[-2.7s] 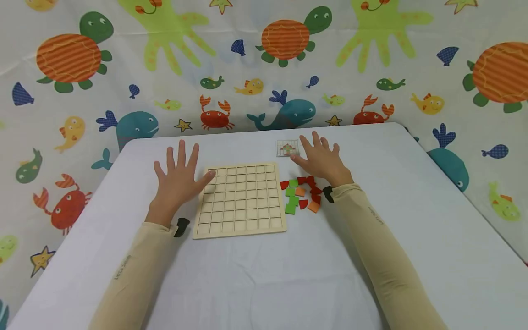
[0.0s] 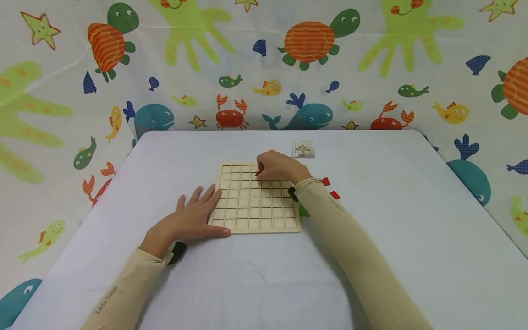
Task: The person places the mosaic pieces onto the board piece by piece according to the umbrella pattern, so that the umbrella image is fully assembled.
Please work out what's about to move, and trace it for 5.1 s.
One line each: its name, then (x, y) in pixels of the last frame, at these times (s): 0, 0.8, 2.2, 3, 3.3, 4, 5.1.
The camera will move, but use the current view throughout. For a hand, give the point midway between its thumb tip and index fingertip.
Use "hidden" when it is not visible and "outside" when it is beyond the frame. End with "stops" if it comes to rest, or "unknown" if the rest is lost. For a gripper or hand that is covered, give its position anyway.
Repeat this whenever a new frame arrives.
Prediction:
red quarter-circle tile: (328, 185) (328, 185) (328, 185) (326, 178) (326, 176) (323, 163) (252, 177)
right hand: (255, 176) (250, 178) (300, 168) (322, 179) (322, 177) (320, 160) (247, 175)

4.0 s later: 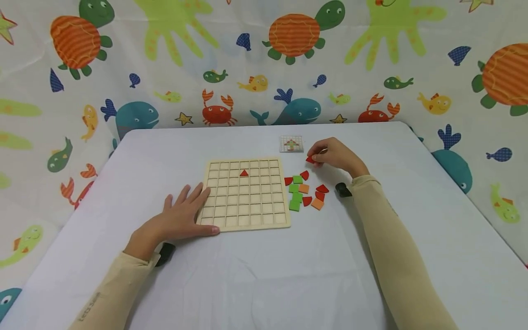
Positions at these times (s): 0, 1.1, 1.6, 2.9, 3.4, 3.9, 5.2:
red quarter-circle tile: (310, 159) (236, 174) (233, 182) stops
green square tile: (297, 180) (297, 180) (297, 180) (297, 180) (297, 180) (297, 177) (259, 161)
right hand: (306, 157) (231, 171) (228, 179) (267, 157) (289, 173) (291, 177) (253, 158)

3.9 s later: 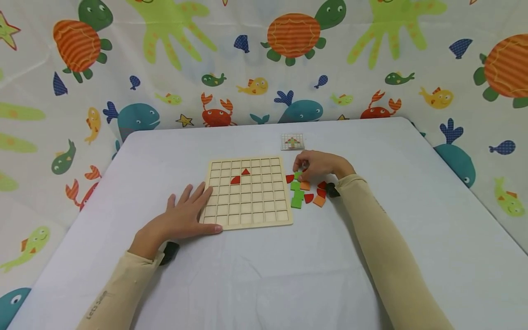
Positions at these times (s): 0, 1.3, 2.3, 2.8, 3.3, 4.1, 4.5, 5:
green square tile: (298, 175) (259, 160) (247, 179) stops
right hand: (292, 176) (253, 157) (239, 176) (241, 180) (240, 179) (251, 161) (274, 149) (306, 166)

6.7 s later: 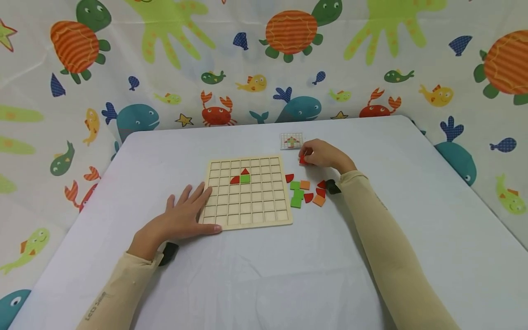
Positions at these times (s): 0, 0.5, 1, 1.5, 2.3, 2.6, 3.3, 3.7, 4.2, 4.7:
red quarter-circle tile: (303, 160) (293, 158) (271, 165) (257, 177) stops
right hand: (299, 158) (288, 156) (265, 164) (253, 175) (252, 178) (252, 178) (261, 167) (276, 164) (287, 174) (283, 180)

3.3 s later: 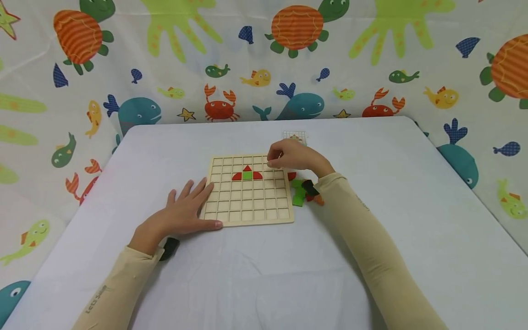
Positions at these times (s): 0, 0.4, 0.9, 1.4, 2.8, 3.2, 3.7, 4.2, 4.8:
red quarter-circle tile: (291, 175) (291, 175) (291, 175) (291, 174) (230, 171) (225, 168) (222, 180) (221, 184) (223, 185)
right hand: (264, 164) (279, 162) (290, 172) (285, 178) (227, 169) (216, 167) (217, 178) (216, 181) (218, 183)

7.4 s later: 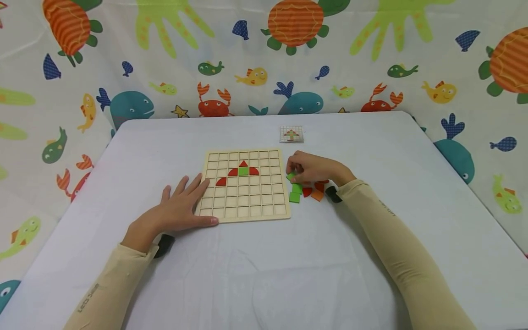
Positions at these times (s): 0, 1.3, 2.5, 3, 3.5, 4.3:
green square tile: (291, 177) (279, 163) (229, 166) (230, 172) stops
right hand: (285, 179) (275, 158) (226, 163) (226, 169) (226, 169) (248, 159)

